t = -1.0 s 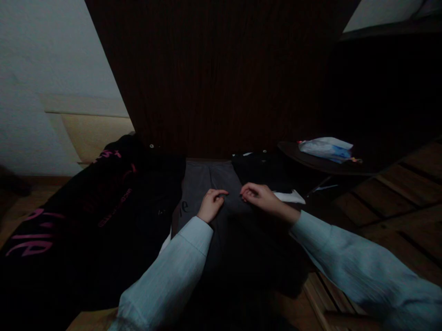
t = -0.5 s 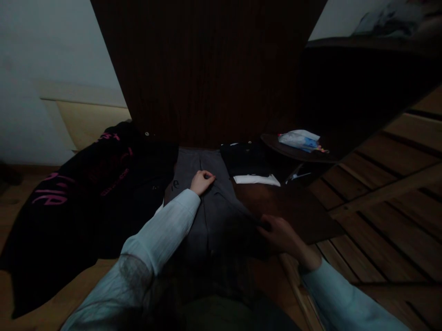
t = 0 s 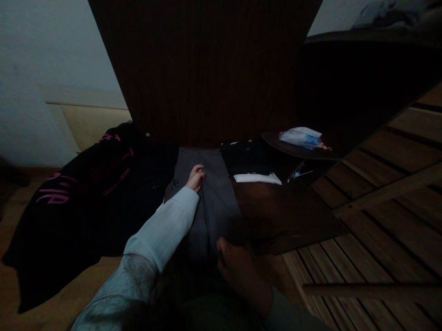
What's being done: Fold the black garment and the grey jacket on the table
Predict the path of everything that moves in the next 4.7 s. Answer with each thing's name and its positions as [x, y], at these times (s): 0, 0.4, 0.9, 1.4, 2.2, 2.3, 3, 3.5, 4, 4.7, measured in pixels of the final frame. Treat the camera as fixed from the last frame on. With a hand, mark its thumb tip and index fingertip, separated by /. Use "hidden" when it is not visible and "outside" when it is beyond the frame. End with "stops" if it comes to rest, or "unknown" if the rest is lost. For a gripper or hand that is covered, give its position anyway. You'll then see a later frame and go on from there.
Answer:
left hand: [204, 176]/[203, 167] [207, 172]/[203, 162] [207, 175]/[209, 162] [217, 178]/[213, 169] [217, 178]/[213, 168] [217, 178]/[213, 168] [210, 172]/[211, 169] [210, 172]/[211, 170] [210, 173]/[211, 170] [213, 176]/[212, 169]
right hand: [223, 258]/[217, 254] [216, 271]/[209, 265] [216, 281]/[208, 275] [231, 290]/[225, 276] [203, 257]/[204, 249] [204, 265]/[204, 255] [245, 232]/[242, 229] [247, 231]/[243, 231] [252, 228]/[249, 226] [209, 221]/[210, 218]

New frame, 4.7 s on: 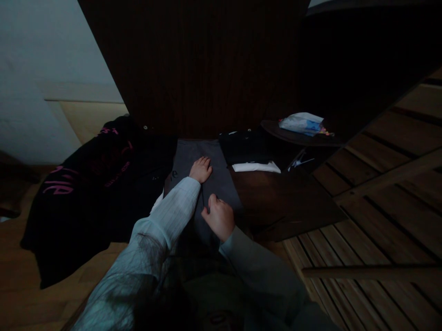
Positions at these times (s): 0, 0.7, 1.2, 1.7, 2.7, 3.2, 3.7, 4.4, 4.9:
left hand: [212, 167]/[210, 160] [212, 167]/[211, 160] [213, 167]/[211, 160] [214, 168]/[211, 160] [213, 164]/[206, 155] [207, 191]/[209, 181] [203, 203]/[202, 198] [207, 200]/[208, 201] [212, 201]/[210, 190]
right hand: [207, 209]/[208, 206] [213, 230]/[204, 233] [209, 236]/[203, 237] [211, 224]/[213, 234] [219, 215]/[218, 200] stops

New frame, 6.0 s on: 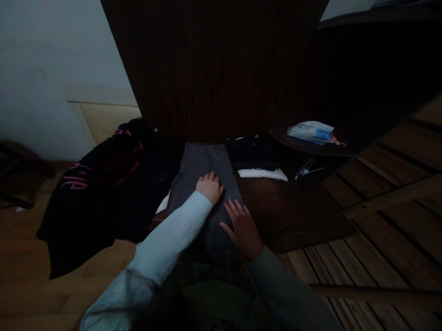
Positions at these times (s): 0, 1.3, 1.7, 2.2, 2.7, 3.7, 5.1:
grey jacket: [211, 207] [211, 204] [211, 202] [207, 196] [207, 199] [207, 200] [208, 189]
left hand: [222, 186]/[218, 182] [207, 159]/[205, 157] [211, 160]/[213, 152] [214, 170]/[216, 163] [195, 161]/[193, 155] [191, 156]/[184, 147] [193, 138]/[190, 137]
right hand: [221, 222]/[223, 205] [223, 224]/[224, 205] [224, 225]/[224, 206] [225, 194]/[222, 188] [203, 157]/[206, 150] unknown

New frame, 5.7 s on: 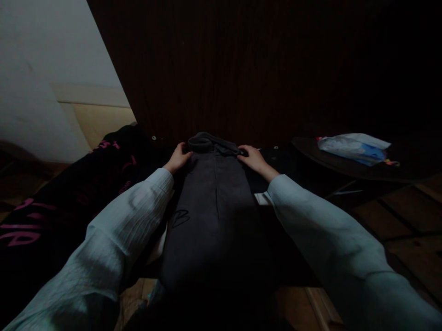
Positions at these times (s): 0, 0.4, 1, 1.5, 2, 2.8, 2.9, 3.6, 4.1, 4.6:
grey jacket: [218, 210] [217, 214] [218, 225] [220, 225] [218, 227] [219, 224] [220, 224] [219, 224] [219, 223] [219, 227]
left hand: [192, 153]/[187, 144] [194, 187]/[188, 170] [228, 260]/[222, 253] [243, 294]/[242, 268] [229, 303]/[230, 273] [230, 300]/[224, 269] [230, 300]/[224, 270] [224, 297]/[229, 303] [221, 296]/[226, 300] [243, 283]/[244, 255]
right hand: [238, 157]/[236, 150] [236, 191]/[233, 187] [255, 247]/[254, 249] [262, 243]/[258, 246] [268, 279]/[264, 277] [284, 282]/[282, 285] [285, 281]/[282, 285] [279, 290]/[273, 280] [275, 287]/[272, 289] [268, 283]/[264, 284]

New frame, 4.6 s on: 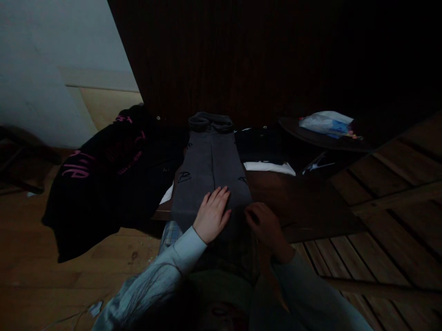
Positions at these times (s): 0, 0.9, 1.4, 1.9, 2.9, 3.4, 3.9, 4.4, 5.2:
grey jacket: [213, 179] [213, 181] [214, 187] [215, 191] [213, 172] [212, 161] [212, 161] [211, 161] [212, 187]
left hand: [228, 211]/[230, 196] [180, 227]/[177, 223] [192, 247]/[189, 239] [177, 253]/[168, 234] [182, 172]/[179, 179] [179, 152]/[178, 156] [185, 159]/[173, 144] [180, 184]/[171, 170] [178, 218]/[178, 199]
right hand: [247, 213]/[244, 215] [248, 235]/[249, 226] [240, 247]/[244, 232] [252, 262]/[255, 240] [255, 175]/[255, 176] [242, 157]/[242, 158] [241, 159]/[246, 160] [247, 179]/[249, 174] [260, 209]/[254, 196]

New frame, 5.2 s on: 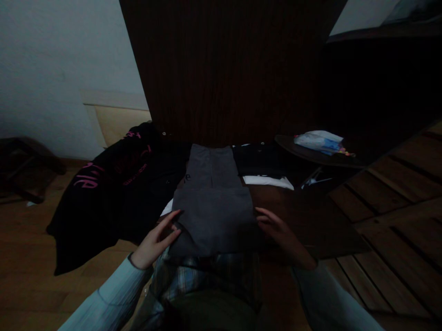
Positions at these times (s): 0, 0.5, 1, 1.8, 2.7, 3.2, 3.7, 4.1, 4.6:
grey jacket: [213, 199] [213, 197] [213, 194] [213, 196] [212, 194] [213, 197] [213, 197] [212, 194] [212, 180]
left hand: [179, 229]/[179, 210] [181, 196]/[186, 189] [184, 180]/[186, 173] [187, 211]/[194, 194] [192, 173]/[195, 164] [195, 156]/[192, 151] [199, 150]/[190, 144] [197, 145]/[192, 139] [190, 125]/[188, 128]
right hand: [259, 222]/[254, 209] [244, 197]/[241, 197] [248, 186]/[243, 185] [245, 202]/[239, 192] [238, 175]/[236, 162] [225, 156]/[229, 153] [223, 152]/[225, 151] [228, 142]/[228, 145] [233, 127]/[233, 128]

